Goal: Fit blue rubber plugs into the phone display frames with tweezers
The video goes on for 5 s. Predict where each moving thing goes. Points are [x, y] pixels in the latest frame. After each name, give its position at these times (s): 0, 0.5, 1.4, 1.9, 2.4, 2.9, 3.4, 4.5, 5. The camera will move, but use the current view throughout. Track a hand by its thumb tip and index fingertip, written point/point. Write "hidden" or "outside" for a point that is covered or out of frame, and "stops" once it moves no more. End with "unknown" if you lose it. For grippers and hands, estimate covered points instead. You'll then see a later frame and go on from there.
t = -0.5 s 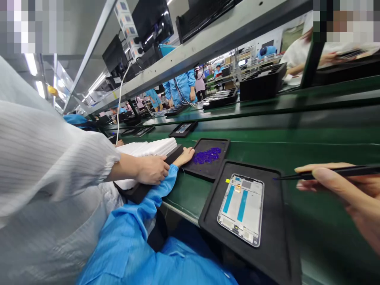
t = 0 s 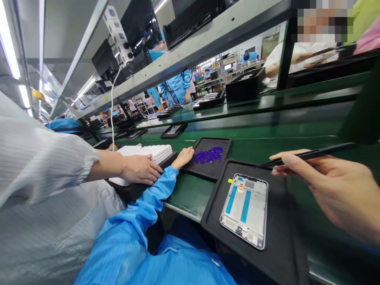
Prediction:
black tweezers: [306, 156] [304, 159] [259, 158] [253, 160] [253, 164] [252, 168] [254, 167] [256, 169] [259, 165]
left hand: [196, 149]/[194, 148] [200, 160]/[201, 152] [237, 223]/[237, 221] [244, 242]/[235, 229] [241, 233]/[233, 223] [241, 232]/[232, 222] [240, 229]/[231, 219] [243, 234]/[233, 221] [227, 225]/[233, 228]
right hand: [280, 154]/[279, 167] [281, 155]/[279, 166] [246, 158]/[251, 167] [241, 162]/[244, 168] [241, 166]/[241, 169] [242, 171]/[237, 169] [244, 168]/[241, 171] [245, 170]/[242, 169] unknown

